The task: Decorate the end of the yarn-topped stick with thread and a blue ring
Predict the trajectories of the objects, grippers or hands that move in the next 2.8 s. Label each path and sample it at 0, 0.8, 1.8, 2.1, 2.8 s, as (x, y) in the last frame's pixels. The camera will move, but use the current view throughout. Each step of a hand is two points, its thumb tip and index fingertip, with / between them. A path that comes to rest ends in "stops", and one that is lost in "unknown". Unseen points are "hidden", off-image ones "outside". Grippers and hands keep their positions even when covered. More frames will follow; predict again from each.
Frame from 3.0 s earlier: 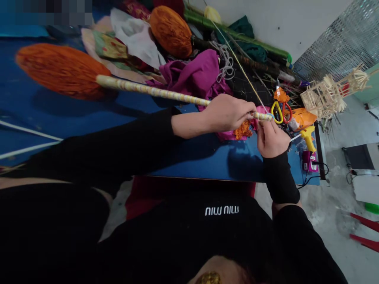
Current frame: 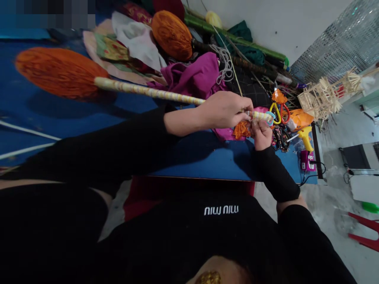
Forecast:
wrapped stick with orange yarn head and blue ring: (148, 92) (167, 94) (155, 87) (152, 86) (165, 90)
pale yellow thread: (234, 69) (236, 80) (241, 68) (237, 69) (234, 73)
left hand: (246, 115)/(249, 113) (245, 135)/(242, 140) (251, 111)/(250, 111) (249, 109)/(249, 108) (248, 126)/(248, 130)
right hand: (250, 119)/(246, 127) (250, 126)/(254, 134) (263, 120)/(264, 120) (255, 125)/(252, 124) (251, 119)/(252, 126)

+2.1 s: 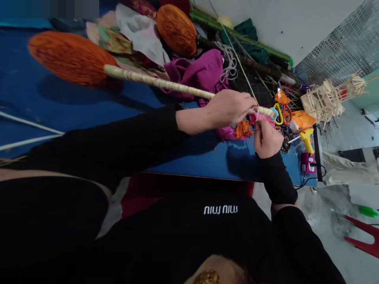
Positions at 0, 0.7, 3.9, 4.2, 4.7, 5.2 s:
wrapped stick with orange yarn head and blue ring: (155, 81) (168, 86) (111, 42) (157, 55) (162, 80) (153, 77)
pale yellow thread: (242, 68) (238, 72) (241, 37) (243, 39) (242, 64) (239, 61)
left hand: (252, 109)/(251, 108) (249, 126)/(249, 130) (261, 59)/(284, 61) (260, 89)/(272, 90) (246, 113)/(255, 114) (248, 103)/(249, 105)
right hand: (257, 125)/(254, 124) (253, 119)/(254, 126) (289, 117)/(290, 114) (275, 103)/(284, 68) (277, 99)/(269, 111) (247, 124)/(242, 134)

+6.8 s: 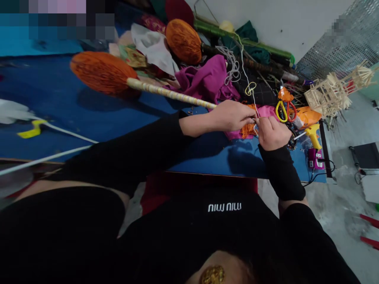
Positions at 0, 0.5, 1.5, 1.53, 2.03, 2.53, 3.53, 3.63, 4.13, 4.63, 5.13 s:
left hand: (252, 120)/(252, 121) (249, 119)/(250, 118) (250, 130)/(252, 133) (250, 131)/(252, 134) (250, 128)/(254, 128) (252, 121)/(254, 121) (250, 130)/(253, 131) (250, 130)/(253, 131) (249, 127)/(249, 129) (251, 119)/(244, 121) (250, 122)/(245, 124)
right hand: (258, 120)/(261, 126) (255, 129)/(252, 123) (255, 121)/(259, 128) (256, 122)/(259, 129) (257, 122)/(259, 128) (258, 132)/(255, 130) unknown

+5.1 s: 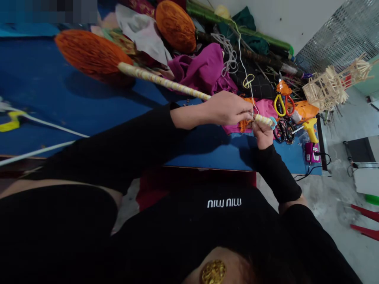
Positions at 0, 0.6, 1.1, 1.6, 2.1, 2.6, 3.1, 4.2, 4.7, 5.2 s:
wrapped stick with orange yarn head and blue ring: (167, 83) (171, 86) (173, 85) (170, 79) (172, 79) (172, 82) (173, 83) (171, 77) (172, 83) (176, 83)
left hand: (248, 116)/(243, 118) (247, 125)/(244, 128) (246, 125)/(247, 125) (250, 111)/(249, 111) (249, 113)/(249, 115) (249, 119)/(247, 120) (250, 116)/(248, 118) (249, 112)/(249, 115) (247, 120)/(246, 123) (248, 118)/(248, 119)
right hand: (249, 122)/(246, 126) (249, 114)/(256, 121) (253, 114)/(258, 125) (257, 125)/(256, 121) (250, 119)/(250, 126) (258, 108)/(264, 119) (260, 112)/(259, 121) unknown

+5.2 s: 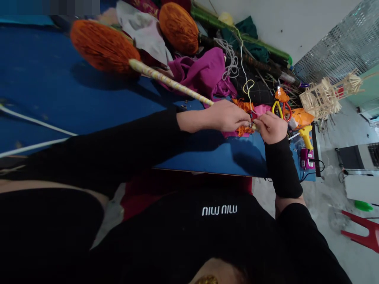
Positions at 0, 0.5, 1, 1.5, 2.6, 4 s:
wrapped stick with orange yarn head and blue ring: (174, 84) (168, 82) (166, 82) (171, 81) stops
right hand: (253, 119)/(255, 125) (253, 128)/(253, 125) (251, 130)/(249, 126) (245, 122)/(244, 125) (252, 128)/(252, 130) (247, 122)/(248, 131)

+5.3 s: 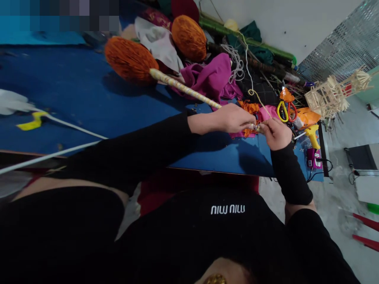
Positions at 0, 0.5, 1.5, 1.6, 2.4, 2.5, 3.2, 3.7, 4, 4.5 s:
wrapped stick with orange yarn head and blue ring: (185, 89) (189, 90) (191, 91) (192, 91) (191, 93) (189, 92) (188, 90) (188, 91) stops
pale yellow thread: (249, 76) (250, 77) (250, 78) (250, 78) (250, 77) (250, 77) (257, 77) (259, 82) stops
right hand: (259, 124)/(259, 128) (257, 136)/(258, 130) unknown

